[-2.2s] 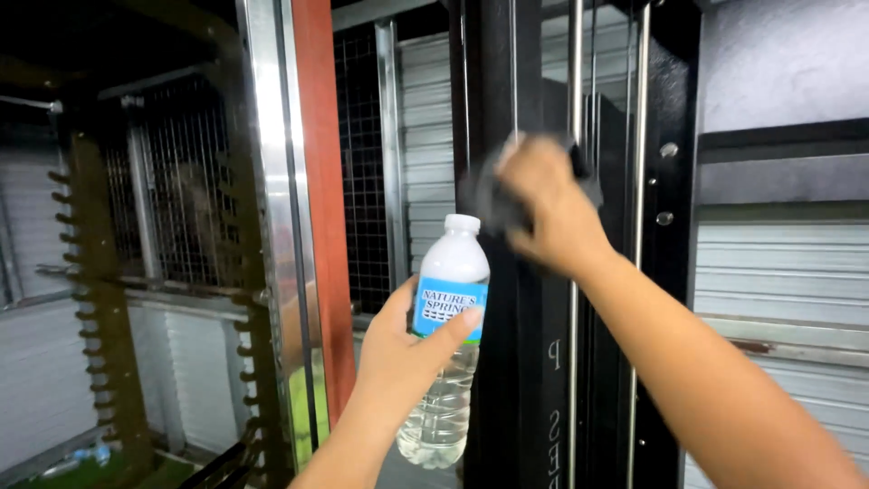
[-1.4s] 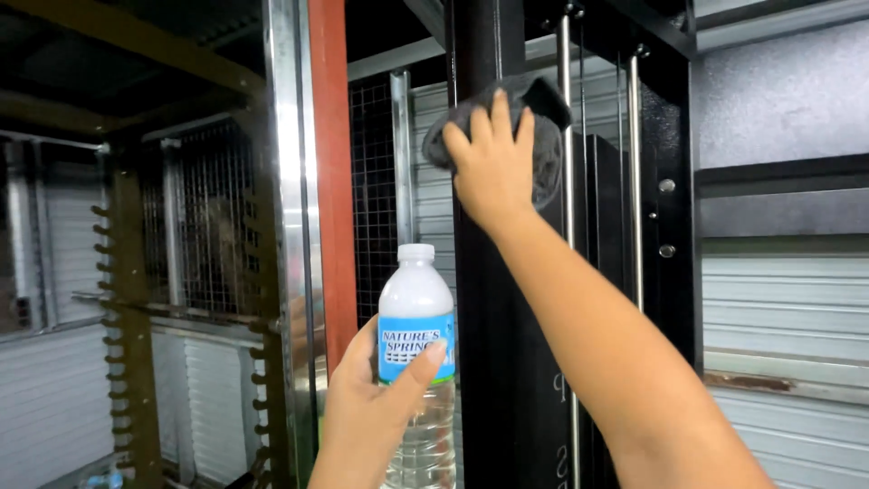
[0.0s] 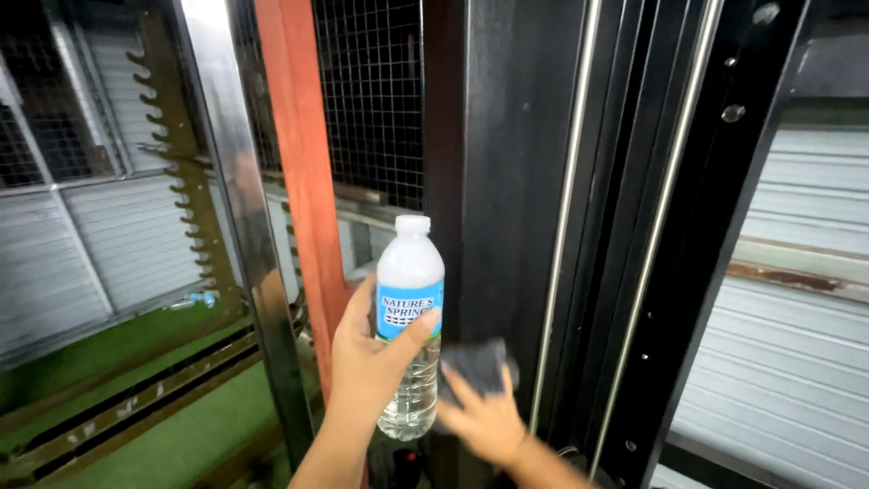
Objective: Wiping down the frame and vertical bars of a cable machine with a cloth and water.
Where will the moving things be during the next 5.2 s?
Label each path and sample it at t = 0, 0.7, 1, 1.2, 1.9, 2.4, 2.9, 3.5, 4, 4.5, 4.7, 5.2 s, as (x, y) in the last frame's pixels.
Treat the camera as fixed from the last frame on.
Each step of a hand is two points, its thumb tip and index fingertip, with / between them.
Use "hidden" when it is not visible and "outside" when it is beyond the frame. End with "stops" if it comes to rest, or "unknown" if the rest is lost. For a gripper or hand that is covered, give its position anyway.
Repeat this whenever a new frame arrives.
clear plastic water bottle with blue label: (409, 327) (420, 352) (424, 344) (427, 331) (396, 313) (443, 257) (480, 240) (498, 247) (487, 260) (475, 251) (485, 252) (497, 263)
dark gray cleaning cloth: (475, 376) (467, 379) (481, 267) (490, 186) (490, 118) (494, 216) outside (549, 244) outside (501, 207) (506, 224) (525, 193)
left hand: (428, 317)/(398, 270) (450, 363)/(405, 305) (458, 358)/(413, 301) (459, 340)/(417, 283) (423, 311)/(380, 254) (471, 260)/(432, 199) (507, 233)/(459, 183) (524, 243)/(481, 194) (507, 248)/(468, 208) (496, 238)/(461, 201) (506, 242)/(466, 201) (519, 262)/(478, 213)
right hand: (449, 416)/(432, 399) (458, 428)/(434, 401) (476, 307)/(476, 260) (482, 231)/(501, 177) (487, 84)/(523, 52) (486, 208)/(484, 188) outside (538, 269)/(530, 239) (497, 27)/outside (488, 250)/(486, 209) (498, 250)/(483, 225) (489, 249)/(490, 219)

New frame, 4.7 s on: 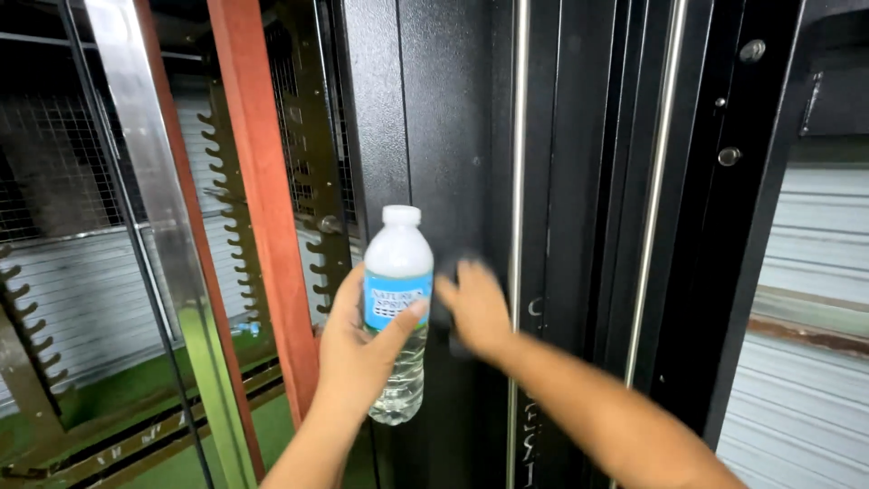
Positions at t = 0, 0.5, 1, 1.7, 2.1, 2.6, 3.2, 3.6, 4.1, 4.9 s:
clear plastic water bottle with blue label: (398, 314) (406, 326) (426, 338) (402, 313) (423, 318) (428, 329) (433, 323) (426, 319) (512, 257) (518, 290)
dark gray cleaning cloth: (464, 278) (482, 247) (469, 431) (514, 278) (521, 286) (524, 304) (522, 324) (559, 298) (612, 289) outside
left hand: (415, 306)/(385, 260) (425, 327)/(395, 273) (449, 338)/(416, 282) (426, 305)/(396, 261) (446, 325)/(406, 276) (451, 330)/(421, 285) (452, 336)/(414, 289) (473, 320)/(445, 249) (556, 251)/(563, 229) (538, 230)/(533, 238)
right hand: (457, 305)/(440, 279) (446, 304)/(443, 273) (467, 422)/(493, 395) (501, 293)/(511, 248) (512, 308)/(506, 269) (519, 317)/(510, 278) (505, 304)/(507, 267) (583, 266)/(557, 259) (639, 236)/(608, 240) outside

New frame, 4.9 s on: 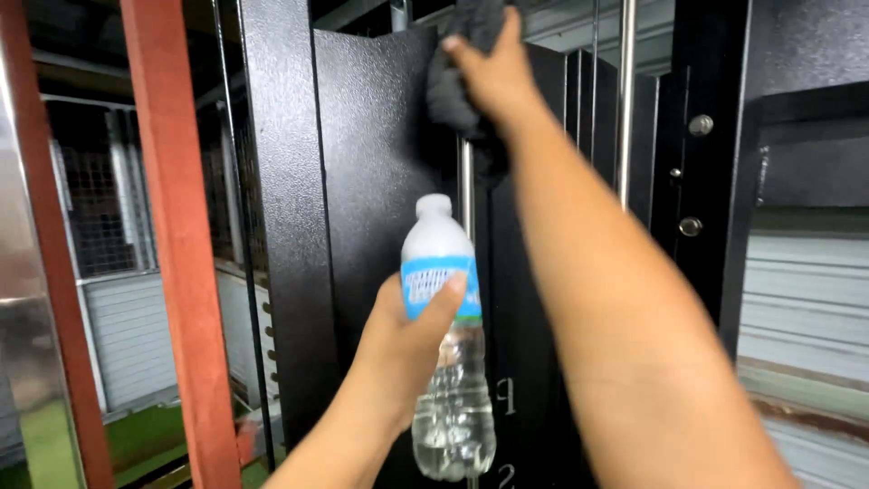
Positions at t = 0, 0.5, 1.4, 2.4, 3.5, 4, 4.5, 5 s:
clear plastic water bottle with blue label: (445, 334) (395, 312) (399, 341) (410, 424) (447, 378) (419, 371) (421, 336) (396, 279)
dark gray cleaning cloth: (468, 75) (459, 242) (434, 217) (510, 305) (481, 242) (479, 99) (461, 174) (468, 172)
left hand: (461, 278)/(462, 285) (411, 283)/(391, 261) (415, 314)/(390, 278) (434, 409)/(412, 357) (470, 367)/(443, 326) (432, 353)/(396, 315) (438, 324)/(406, 277) (414, 258)/(392, 227)
right hand: (457, 40)/outside (446, 268)/(462, 209) (459, 269)/(425, 231) (501, 353)/(511, 297) (446, 252)/(497, 210) (485, 67)/(530, 28) (435, 179)/(422, 138) (436, 168)/(448, 127)

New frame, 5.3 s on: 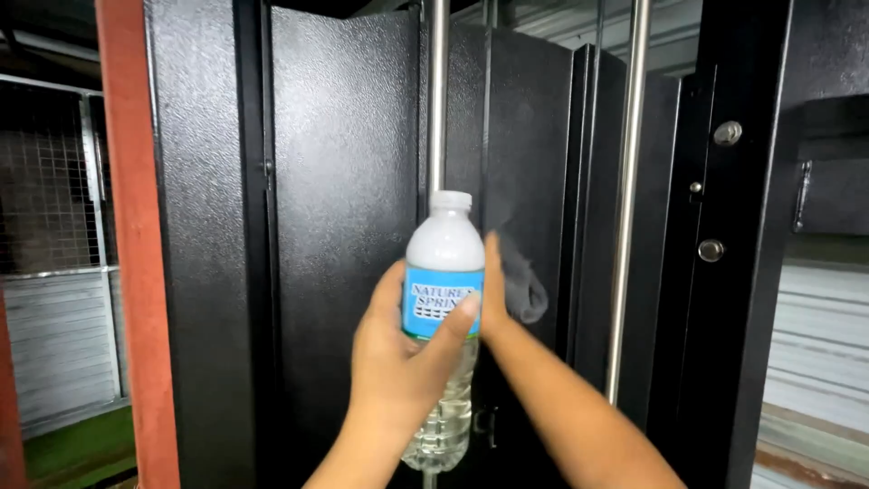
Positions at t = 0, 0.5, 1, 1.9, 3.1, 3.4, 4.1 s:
clear plastic water bottle with blue label: (443, 327) (459, 346) (504, 344) (592, 363) (561, 368) (586, 378) (601, 395)
dark gray cleaning cloth: (513, 274) (523, 341) (602, 206) (600, 463) (619, 223) (672, 302) (674, 278)
left hand: (469, 303)/(437, 261) (490, 318)/(452, 275) (539, 316)/(507, 280) (629, 352)/(576, 306) (597, 341)/(550, 310) (625, 350)/(573, 316) (636, 380)/(579, 330)
right hand: (454, 256)/(460, 236) (454, 334)/(463, 295) (592, 242)/(612, 200) (585, 452)/(597, 416) (593, 240)/(608, 196) (656, 345)/(651, 290) (668, 307)/(656, 265)

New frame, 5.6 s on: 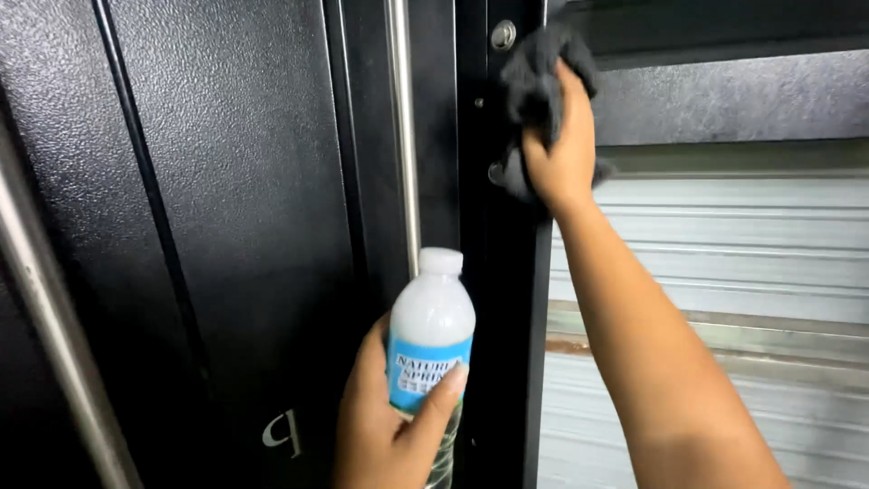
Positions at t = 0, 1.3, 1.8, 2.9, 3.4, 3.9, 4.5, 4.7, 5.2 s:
clear plastic water bottle with blue label: (426, 388) (410, 440) (430, 464) (444, 429) (450, 431) (411, 380) (352, 427) (349, 446) outside
dark gray cleaning cloth: (543, 109) (513, 405) (519, 279) (551, 286) (513, 469) (467, 192) (496, 342) (496, 366) (249, 253)
left hand: (454, 368)/(409, 308) (441, 422)/(395, 374) (458, 456)/(411, 399) (475, 415)/(424, 374) (475, 418)/(422, 382) (441, 376)/(391, 336) (379, 415)/(341, 373) (378, 427)/(331, 386) outside
right hand: (535, 127)/(562, 65) (484, 425)/(473, 414) (512, 286)/(496, 249) (533, 281)/(553, 264) (495, 460)/(524, 428) (462, 190)/(490, 149) (490, 307)/(468, 311) (494, 340)/(509, 337) (212, 278)/(226, 266)

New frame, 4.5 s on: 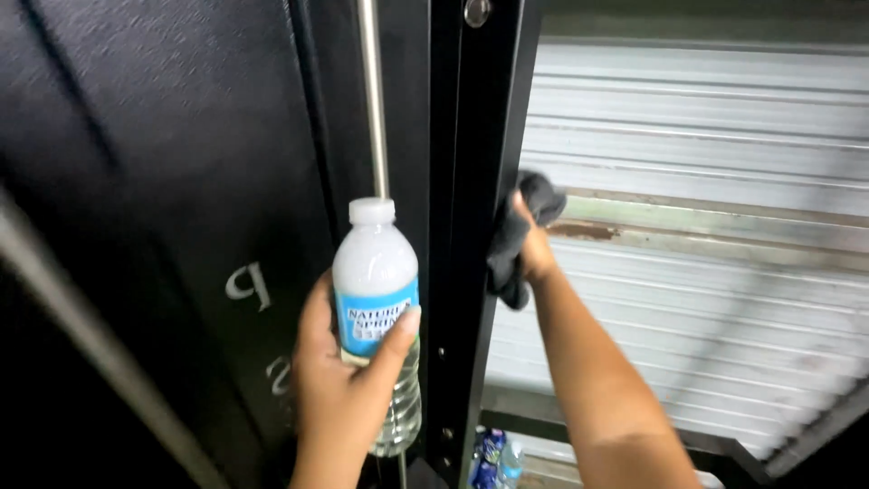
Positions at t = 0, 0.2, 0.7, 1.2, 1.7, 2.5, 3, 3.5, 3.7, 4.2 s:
clear plastic water bottle with blue label: (379, 327) (375, 349) outside outside outside outside outside outside outside outside
dark gray cleaning cloth: (520, 231) (513, 256) (217, 85) (233, 458) (269, 430) outside outside outside outside outside
left hand: (413, 316)/(360, 264) (411, 330)/(348, 279) outside outside outside outside outside outside outside outside
right hand: (519, 192)/(489, 195) (515, 228)/(531, 226) (162, 120)/(184, 107) (189, 474)/(217, 431) (238, 435)/(218, 427) outside outside outside outside outside

